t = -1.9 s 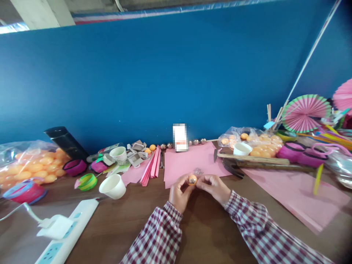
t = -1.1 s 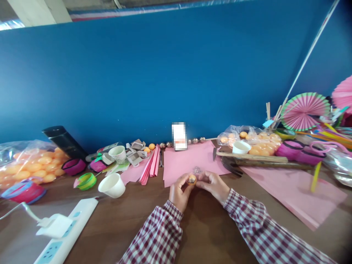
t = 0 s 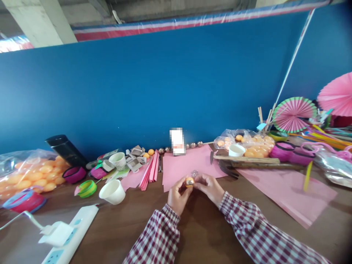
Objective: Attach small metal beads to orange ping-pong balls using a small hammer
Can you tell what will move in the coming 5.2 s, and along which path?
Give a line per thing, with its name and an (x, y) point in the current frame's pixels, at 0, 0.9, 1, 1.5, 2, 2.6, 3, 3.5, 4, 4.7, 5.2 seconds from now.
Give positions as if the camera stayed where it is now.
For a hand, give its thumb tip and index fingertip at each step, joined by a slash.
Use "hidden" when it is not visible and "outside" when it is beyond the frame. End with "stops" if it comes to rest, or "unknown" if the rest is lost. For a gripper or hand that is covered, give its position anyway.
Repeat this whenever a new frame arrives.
orange ping-pong ball with metal studs: (190, 182) (190, 184) (188, 190) (184, 204) (183, 202) (177, 191) (168, 184) (167, 185) (167, 185) (166, 187) (164, 186)
small hammer with light wooden handle: (241, 158) (241, 158) (241, 158) (241, 158) (235, 166) (206, 167) (199, 174) (200, 177) (198, 179) (196, 184) (198, 178)
left hand: (192, 188)/(189, 176) (194, 188)/(189, 179) (194, 194)/(186, 182) (191, 207)/(184, 194) (188, 207)/(182, 194) (181, 196)/(175, 184) (172, 186)/(165, 177) (172, 186)/(165, 177) (171, 187)/(165, 178) (171, 189)/(165, 178) (170, 186)/(164, 179)
right hand: (194, 185)/(196, 183) (196, 185)/(194, 180) (205, 180)/(201, 175) (260, 164)/(252, 160) (245, 172)/(244, 169) (218, 179)/(217, 175) (213, 183)/(213, 179) (212, 187)/(212, 182) (212, 190)/(210, 182) stops

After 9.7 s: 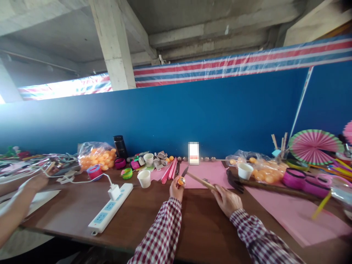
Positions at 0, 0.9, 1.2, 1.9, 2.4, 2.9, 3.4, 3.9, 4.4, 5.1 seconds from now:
small hammer with light wooden handle: (205, 183) (205, 184) (205, 183) (205, 183) (205, 185) (205, 183) (204, 186) (213, 179) (219, 178) (224, 181)
right hand: (215, 190)/(214, 186) (215, 191)/(215, 188) (215, 191)/(214, 187) (215, 190)/(214, 187) (215, 191)/(214, 190) (214, 191)/(214, 187) (214, 192)/(213, 187) (220, 187)/(220, 185) (228, 188)/(229, 185) (231, 188)/(232, 189)

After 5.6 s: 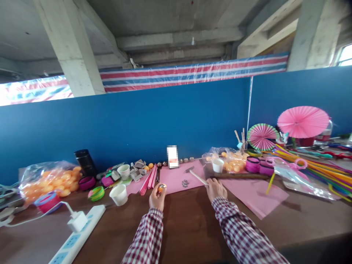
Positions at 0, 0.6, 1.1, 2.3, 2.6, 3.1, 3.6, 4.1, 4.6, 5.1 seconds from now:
orange ping-pong ball with metal studs: (162, 188) (164, 189) (164, 189) (174, 180) (174, 179) (175, 178) (177, 180) stops
left hand: (165, 188)/(161, 183) (168, 189)/(164, 184) (168, 189)/(164, 184) (175, 180)/(172, 176) (175, 180)/(173, 175) (177, 180)/(174, 174) (178, 181)/(176, 177) (179, 183)/(177, 177) stops
right hand: (208, 185)/(208, 185) (208, 185)/(208, 184) (206, 185)/(206, 182) (190, 181)/(189, 182) (190, 182)/(188, 184) (190, 179)/(189, 180) (188, 179)/(187, 180) (184, 179)/(183, 181) (182, 180)/(183, 182) (182, 180)/(183, 184)

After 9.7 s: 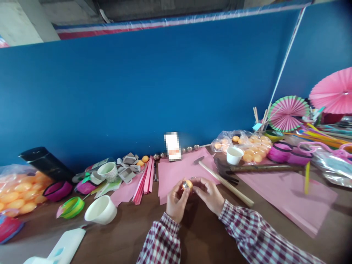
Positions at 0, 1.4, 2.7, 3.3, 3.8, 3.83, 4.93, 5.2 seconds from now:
left hand: (189, 189)/(187, 179) (182, 185)/(181, 177) (189, 189)/(185, 178) (185, 187)/(186, 178) stops
right hand: (193, 187)/(190, 182) (204, 179)/(200, 179) (195, 186)/(193, 185) (195, 187)/(194, 190) (195, 189)/(194, 192) stops

